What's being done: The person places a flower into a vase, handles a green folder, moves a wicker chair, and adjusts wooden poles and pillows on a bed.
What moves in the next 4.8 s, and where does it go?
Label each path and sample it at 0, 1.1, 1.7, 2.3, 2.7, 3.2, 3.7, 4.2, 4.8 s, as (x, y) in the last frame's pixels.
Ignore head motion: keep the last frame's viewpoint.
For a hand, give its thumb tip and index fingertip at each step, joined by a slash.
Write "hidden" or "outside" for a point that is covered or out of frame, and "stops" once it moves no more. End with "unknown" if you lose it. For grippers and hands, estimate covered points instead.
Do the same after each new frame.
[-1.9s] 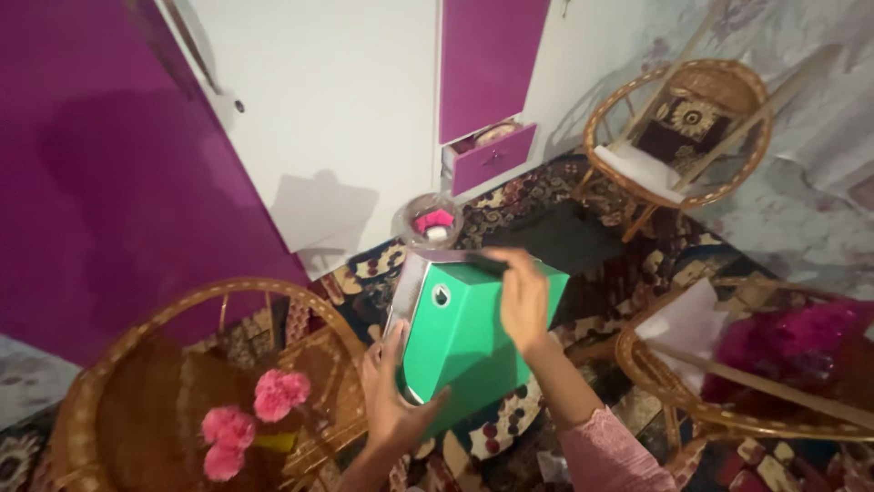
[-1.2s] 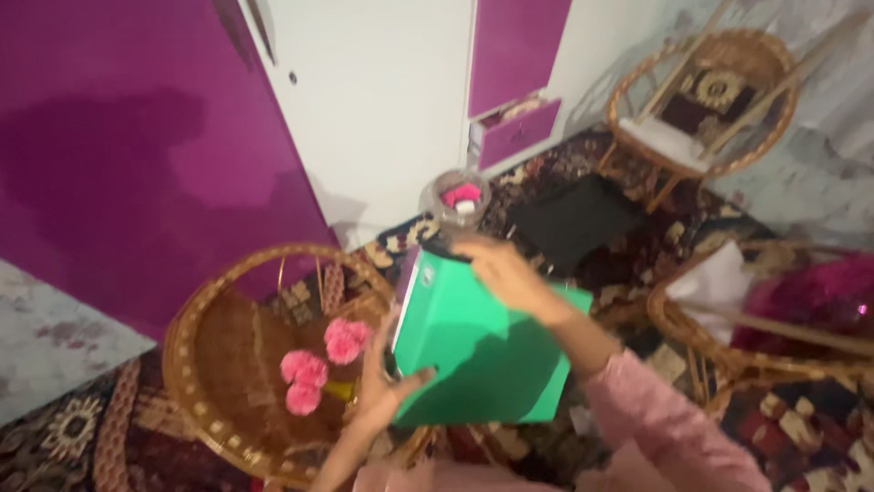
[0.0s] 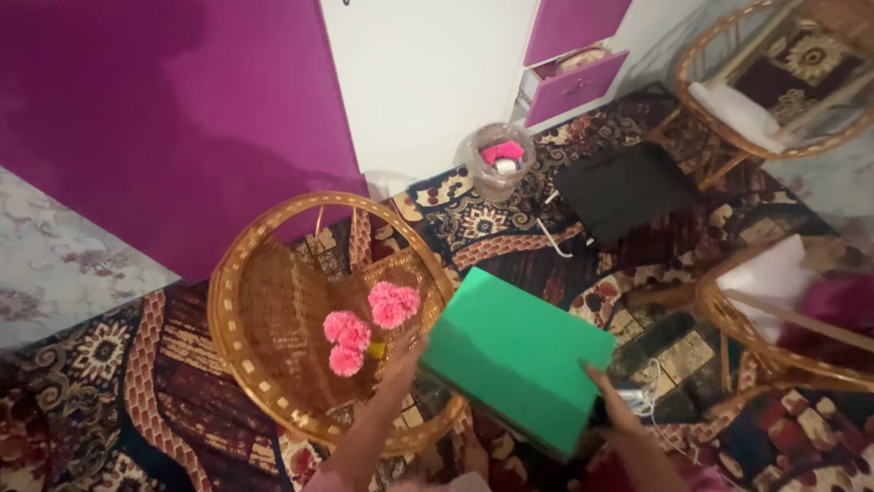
green box: (516, 358) (392, 282) (391, 269) stops
small black cloth: (598, 413) (455, 307) (613, 430) (663, 381) (666, 291) (620, 225) (555, 171) hidden hidden
plastic-lined waste bin: (500, 157) (500, 157) (500, 157) (500, 157) (500, 157) (500, 157) (500, 157) (510, 126) (487, 140)
left hand: (424, 339)/(419, 328) (407, 399)/(405, 387) (459, 371)/(467, 358) (558, 311)/(562, 306) (541, 261)/(545, 260) (523, 207)/(526, 201) (507, 160)/(505, 157) (499, 162)/(494, 156) (480, 183)/(475, 182)
right hand: (594, 368)/(581, 374) (443, 305)/(452, 304) (605, 429)/(600, 418) (679, 356)/(674, 348) (675, 268)/(668, 262) (619, 202)/(607, 206) (553, 154)/(547, 162) (518, 151)/(515, 161) (512, 172)/(512, 179)

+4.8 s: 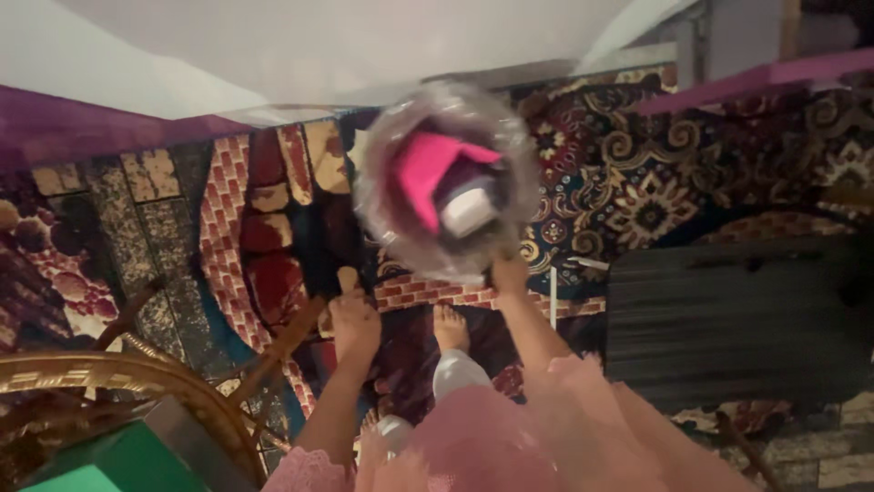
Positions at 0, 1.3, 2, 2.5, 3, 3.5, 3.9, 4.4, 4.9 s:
plastic-lined waste bin: (447, 180) (237, 281) (237, 281) (237, 281) (237, 281) hidden hidden hidden hidden
purple drawer: (758, 82) (688, 125) (693, 78) (860, 36) stops
left hand: (370, 306)/(363, 297) (421, 278)/(425, 252) (410, 311)/(416, 288) (383, 444)/(391, 421) outside outside outside outside outside
right hand: (493, 249)/(494, 250) (591, 141)/(626, 120) (606, 101)/(610, 94) (532, 471)/(520, 455) outside outside outside outside outside

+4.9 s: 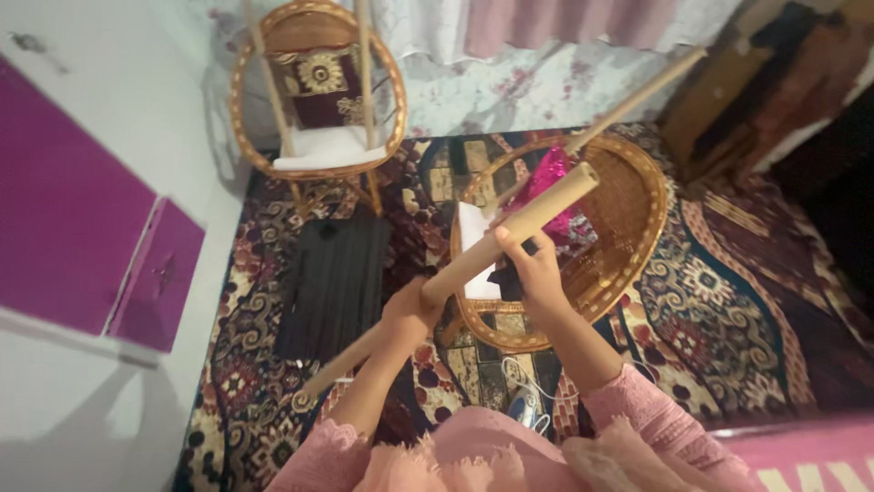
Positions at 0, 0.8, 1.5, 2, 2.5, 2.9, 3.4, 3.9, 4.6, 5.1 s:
small black cloth: (508, 280) (561, 203) (564, 171) hidden hidden hidden hidden outside outside outside
long cardboard tube: (451, 280) (416, 242) (414, 224) (399, 262) (417, 188) (491, 216) (621, 352) outside outside (835, 405)
long cardboard tube: (594, 131) (594, 131) (588, 145) (584, 156) (572, 159) (543, 243) (633, 364) outside outside outside
left hand: (443, 300)/(428, 289) (411, 266)/(401, 256) (412, 242)/(400, 238) (397, 278)/(384, 274) (419, 207)/(403, 195) (501, 233)/(485, 212) (597, 373)/(602, 343) outside (704, 412)/(712, 400) (679, 376)/(682, 366)
right hand: (499, 232)/(496, 227) (562, 182)/(556, 182) (565, 147)/(579, 165) (559, 153)/(567, 160) (498, 157)/(501, 148) (464, 271)/(464, 272) (520, 390)/(525, 364) (778, 478)/(757, 457) outside outside

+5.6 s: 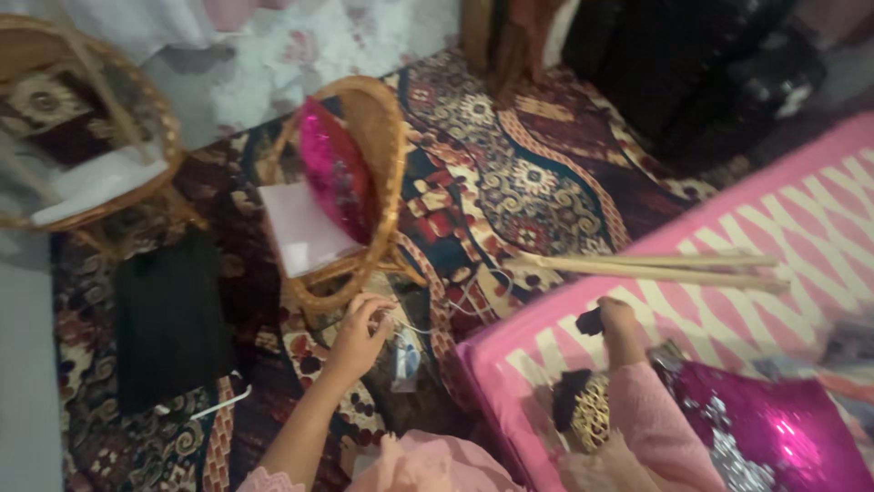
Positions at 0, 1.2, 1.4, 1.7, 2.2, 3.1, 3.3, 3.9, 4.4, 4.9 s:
small black cloth: (590, 323) (350, 271) (359, 247) hidden hidden (716, 310) (679, 351) (617, 362) (346, 353) (333, 343)
magenta sequin pillow: (335, 171) (335, 171) (324, 194) (336, 192) (287, 228) (692, 313) (714, 317) (695, 334) stops
left hand: (390, 320)/(391, 308) (191, 342)/(191, 330) (190, 319)/(174, 294) (189, 310)/(167, 283) (202, 353)/(189, 331) (426, 324)/(432, 304) (472, 321)/(477, 303) (437, 338)/(434, 321) (282, 393)/(281, 381) (216, 409)/(209, 397)
right hand: (599, 292)/(597, 293) (333, 241)/(342, 248) (337, 220)/(372, 207) (348, 215)/(377, 207) (284, 204)/(290, 191) (774, 295)/(772, 294) (719, 312)/(714, 316) (605, 323)/(597, 328) (357, 343)/(348, 335) (311, 327)/(317, 329)

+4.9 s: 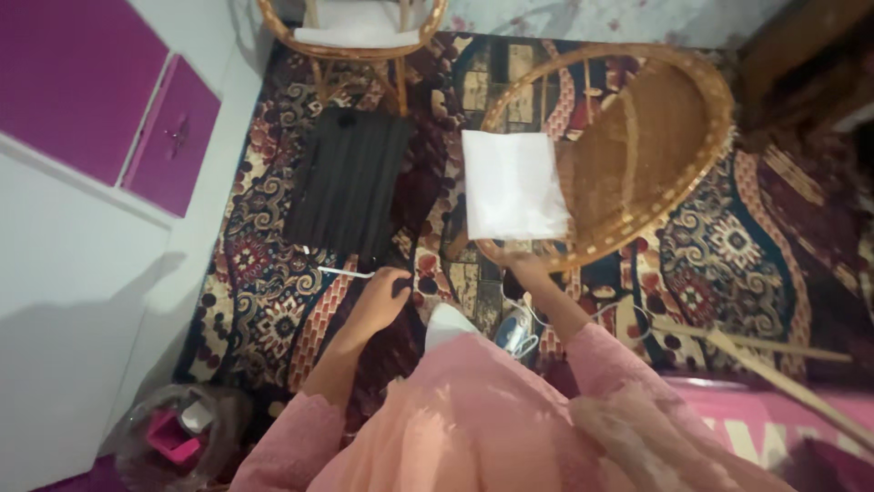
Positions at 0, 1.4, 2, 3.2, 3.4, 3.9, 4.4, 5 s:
small black cloth: (513, 284) hidden hidden (693, 434) (633, 328) (586, 262) hidden hidden
white cushion: (513, 184) (502, 140) (728, 192) outside outside hidden hidden hidden
wicker chair: (601, 161) (601, 161) (601, 161) (601, 161) (601, 161) (601, 161) (585, 126) (580, 89)
left hand: (408, 288)/(406, 274) (398, 255)/(396, 242) (538, 264)/(550, 242) (620, 336)/(626, 320) (555, 330)/(556, 311) (451, 281)/(454, 267) (415, 273)/(415, 257) (409, 377)/(401, 367)
right hand: (502, 257)/(503, 261) (482, 196)/(488, 189) (722, 277)/(752, 242) (717, 418)/(712, 407) (647, 335)/(645, 321) (590, 248)/(580, 242) (655, 150)/(702, 163) (657, 89)/(680, 76)

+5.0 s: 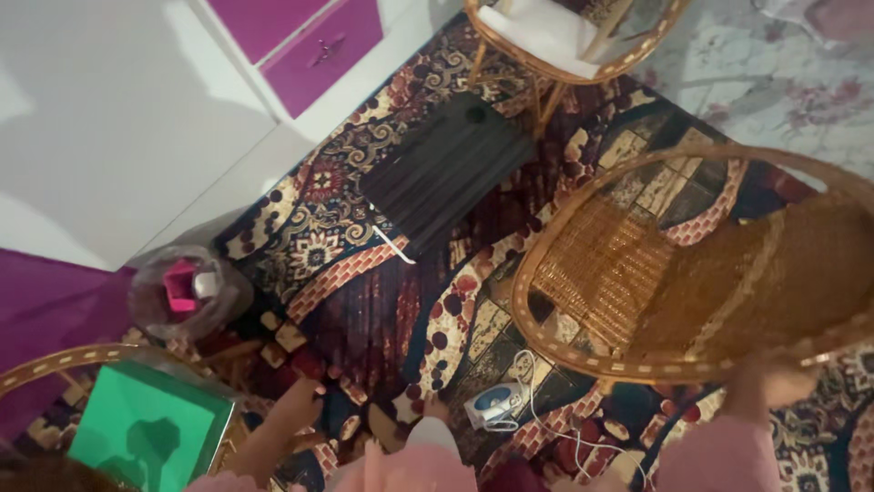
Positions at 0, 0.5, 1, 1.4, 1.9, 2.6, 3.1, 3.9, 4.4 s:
small black cloth: hidden hidden hidden hidden hidden (229, 232) (175, 258) (187, 243) (180, 226)
wicker chair: (690, 271) (584, 306) (427, 381) (273, 388) (266, 355) (276, 327) (272, 319) (278, 325) (273, 326)
left hand: (324, 397)/(326, 382) (276, 415)/(273, 408) (190, 457)/(161, 364) (151, 429)/(135, 402) (175, 399)/(159, 375) (204, 328)/(185, 311) (199, 330)/(182, 311) (206, 318)/(181, 301) (199, 322)/(179, 311)
right hand: (777, 337)/(818, 344) (653, 240)/(691, 240) (507, 285)/(508, 240) (341, 279)/(323, 242) (309, 237)/(284, 212) (232, 248)/(223, 216) (186, 272)/(169, 256) (182, 279)/(172, 271) (191, 258)/(185, 250)

